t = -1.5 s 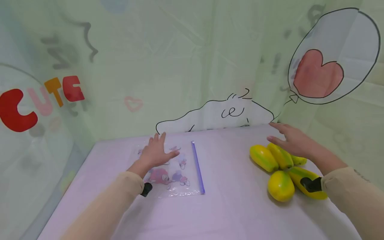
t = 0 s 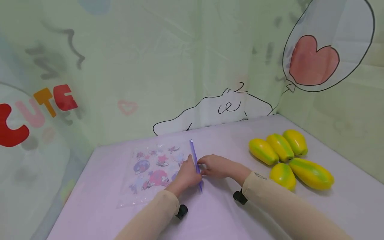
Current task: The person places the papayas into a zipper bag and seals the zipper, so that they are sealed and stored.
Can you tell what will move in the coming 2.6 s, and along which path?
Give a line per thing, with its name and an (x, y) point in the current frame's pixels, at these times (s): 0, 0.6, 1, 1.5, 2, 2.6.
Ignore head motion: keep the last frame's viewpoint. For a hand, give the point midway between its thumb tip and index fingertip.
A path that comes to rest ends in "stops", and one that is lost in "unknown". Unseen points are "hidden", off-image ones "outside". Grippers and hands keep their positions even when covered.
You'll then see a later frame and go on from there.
left hand: (204, 164) (204, 165) (197, 162) (196, 175) (196, 180) (199, 181)

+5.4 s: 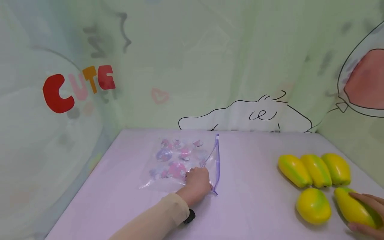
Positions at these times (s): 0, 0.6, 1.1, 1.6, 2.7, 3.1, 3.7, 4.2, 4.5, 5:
yellow-green papaya: hidden hidden (343, 178) (296, 159) (232, 159) (224, 159) (216, 158) (210, 156) (205, 155) (200, 153)

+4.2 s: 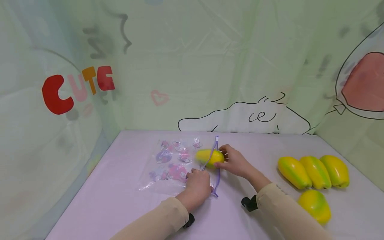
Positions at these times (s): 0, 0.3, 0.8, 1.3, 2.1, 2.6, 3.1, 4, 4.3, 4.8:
yellow-green papaya: (211, 157) (206, 156) (200, 154) (191, 152) (186, 150) stops
yellow-green papaya: (315, 207) (315, 207) (315, 207) (315, 207) (315, 207) (315, 207) (315, 207) (315, 207) (315, 207) (318, 215)
right hand: (225, 157) (222, 156) (220, 154) (213, 153) (215, 157) (232, 157) (260, 156) (319, 181) (322, 196) (307, 212)

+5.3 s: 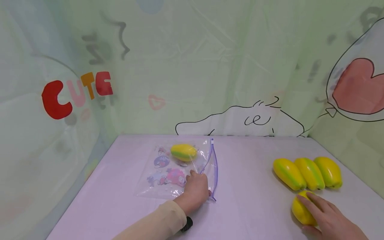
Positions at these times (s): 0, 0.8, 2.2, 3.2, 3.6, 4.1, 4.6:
yellow-green papaya: (307, 209) (308, 200) (228, 162) (214, 160) (210, 161) (206, 160) (201, 157)
right hand: (306, 216) (314, 197) (244, 158) (229, 158) (228, 158) (225, 158) (220, 157)

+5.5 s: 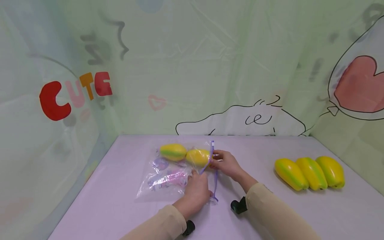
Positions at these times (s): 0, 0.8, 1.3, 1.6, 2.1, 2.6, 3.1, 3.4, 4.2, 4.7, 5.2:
yellow-green papaya: (291, 174) (291, 174) (291, 174) (291, 174) (291, 174) (291, 174) (290, 176) (291, 176) (286, 173) (272, 164) (252, 163)
right hand: (219, 157) (219, 156) (220, 160) (226, 161) (259, 154) (281, 156) (283, 164) (284, 165) (283, 161) (275, 153) (264, 154)

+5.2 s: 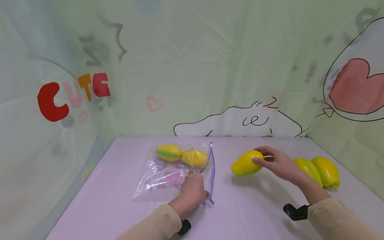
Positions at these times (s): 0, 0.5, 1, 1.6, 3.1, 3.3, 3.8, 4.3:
yellow-green papaya: (248, 163) (226, 167) (217, 171) (215, 172) (191, 174) (186, 173) (179, 171) (177, 168)
left hand: (213, 189) (213, 188) (214, 188) (213, 186) (213, 177) (213, 177) (213, 175) (210, 174)
right hand: (261, 155) (242, 162) (233, 167) (231, 170) (213, 174) (210, 172) (208, 172) (235, 164)

